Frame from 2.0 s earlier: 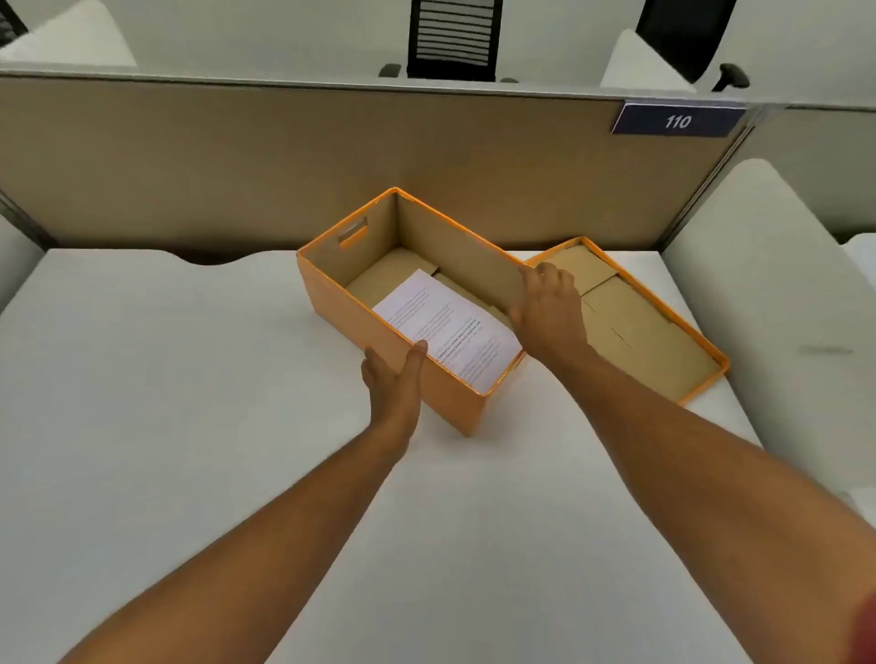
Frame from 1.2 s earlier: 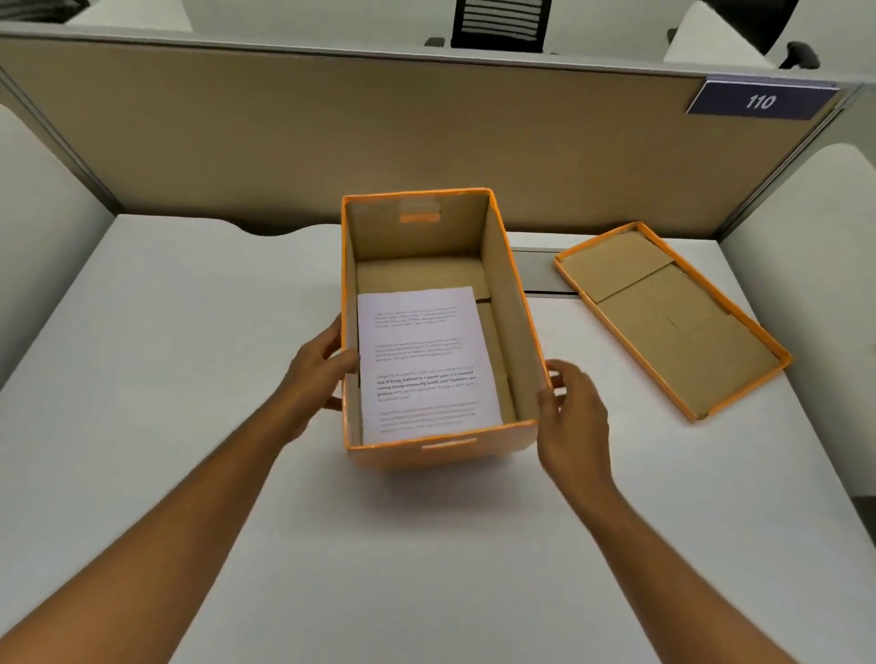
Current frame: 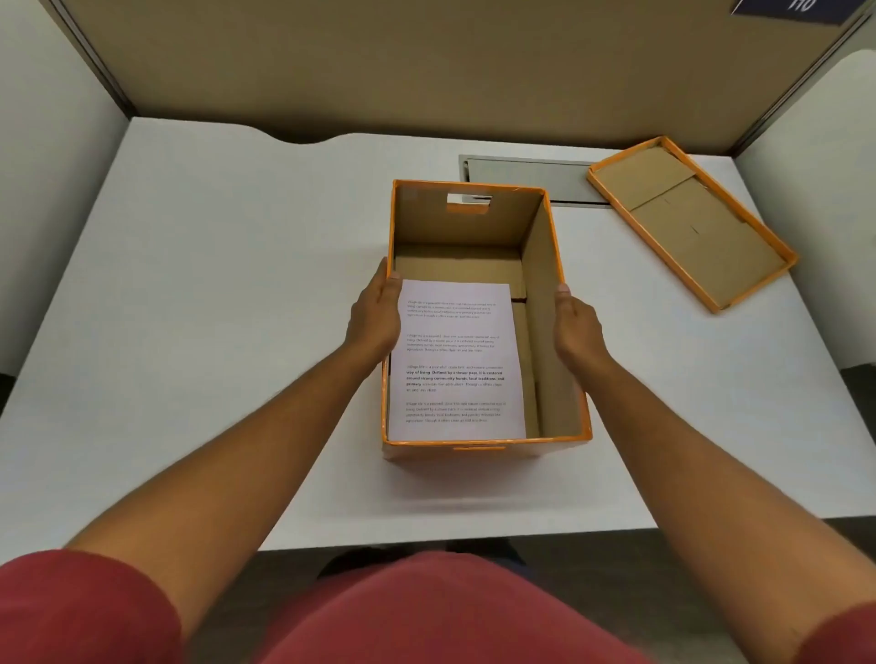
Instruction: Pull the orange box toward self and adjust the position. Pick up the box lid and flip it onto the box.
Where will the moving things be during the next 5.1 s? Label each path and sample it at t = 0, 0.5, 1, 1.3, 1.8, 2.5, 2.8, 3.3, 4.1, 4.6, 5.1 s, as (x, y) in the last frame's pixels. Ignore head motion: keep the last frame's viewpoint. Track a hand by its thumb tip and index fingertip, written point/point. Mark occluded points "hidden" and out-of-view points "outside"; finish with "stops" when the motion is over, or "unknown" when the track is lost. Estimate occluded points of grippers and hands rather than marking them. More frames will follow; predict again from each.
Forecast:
orange cardboard box: (482, 319) (480, 339) (480, 348) (459, 359) (350, 362) stops
orange box lid: (691, 222) (691, 222) (691, 222) (691, 222) (691, 222) (675, 289) (666, 298) (669, 346) (680, 300) (626, 304) (568, 280)
left hand: (394, 271)/(389, 260) (385, 298)/(379, 284) (398, 310)/(372, 282) (438, 314)/(409, 260) (678, 313)/(667, 278) (685, 318)/(657, 282) (685, 346)/(659, 310) (691, 378)/(659, 336) (838, 258)/(762, 236) (741, 273)/(733, 250) (606, 251)/(570, 222)
right hand: (563, 286)/(552, 326) (559, 313)/(549, 353) (560, 318)/(547, 358) (560, 321)/(538, 327) (703, 304)/(711, 293) (714, 333)/(707, 327) (725, 346)/(730, 319) (754, 367)/(776, 344) (833, 283)/(845, 249) (707, 341)/(682, 346) (700, 311)/(697, 299)

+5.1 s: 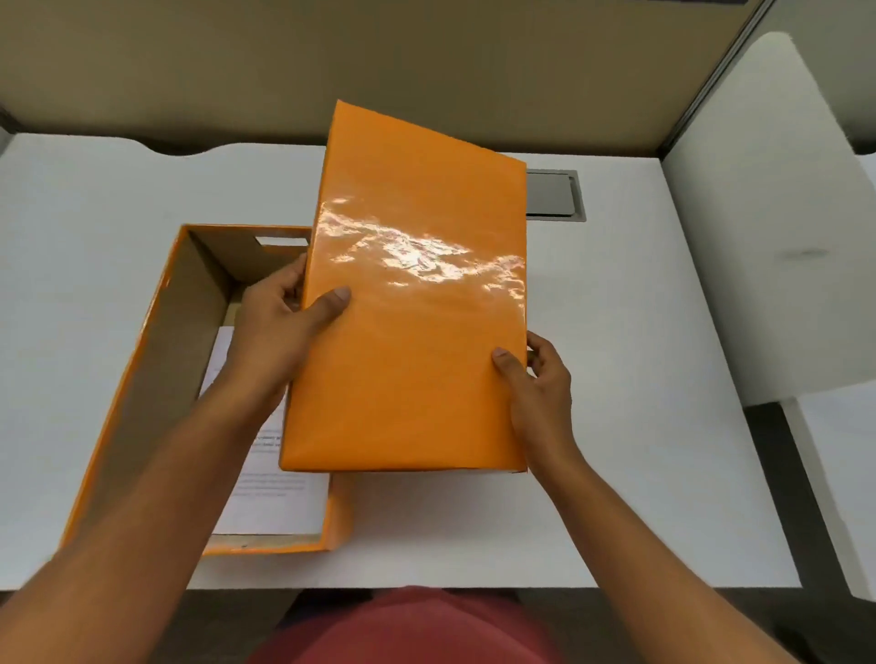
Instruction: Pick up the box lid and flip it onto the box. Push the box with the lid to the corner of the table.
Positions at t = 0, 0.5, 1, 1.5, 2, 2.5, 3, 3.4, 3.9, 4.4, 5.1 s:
orange cardboard box: (212, 390) (212, 390) hidden hidden hidden hidden hidden hidden (337, 411) (286, 382) (139, 410)
orange box lid: (415, 301) (272, 350) (300, 371) (293, 378) (311, 384) (301, 393) (297, 383) (303, 376) (294, 388) (218, 348) (51, 261)
left hand: (344, 281)/(325, 246) (98, 342)/(107, 321) (137, 366)/(148, 350) (140, 380)/(135, 357) (158, 227)/(167, 208) (172, 222)/(185, 210) (154, 308)/(156, 299) (153, 365)/(166, 343) (164, 359)/(171, 338) (35, 312)/(71, 297) outside
right hand: (503, 345)/(518, 329) (301, 396)/(343, 362) (323, 417)/(353, 384) (303, 428)/(348, 394) (336, 238)/(352, 224) (353, 222)/(356, 227) (320, 316)/(349, 304) (274, 351)/(338, 332) (260, 358)/(312, 348) (148, 315)/(209, 309) outside/(41, 227)

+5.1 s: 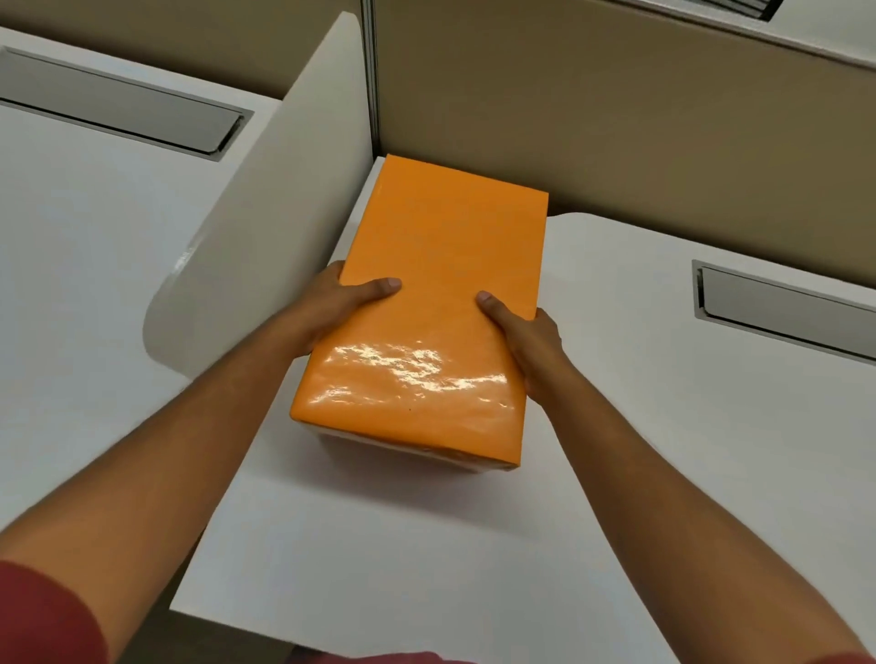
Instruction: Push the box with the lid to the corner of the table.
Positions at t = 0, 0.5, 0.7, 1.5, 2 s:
orange cardboard box: (411, 449) (421, 441) (403, 400) (394, 316) (392, 309)
orange box lid: (433, 308) (435, 291) (424, 258) (408, 187) (412, 179)
left hand: (400, 279)/(370, 266) (416, 331)/(403, 282) (405, 294)/(394, 248) (390, 212)/(381, 171) (396, 198)/(386, 158)
right hand: (480, 290)/(507, 301) (432, 351)/(463, 302) (418, 309)/(449, 267) (401, 223)/(432, 190) (416, 196)/(444, 170)

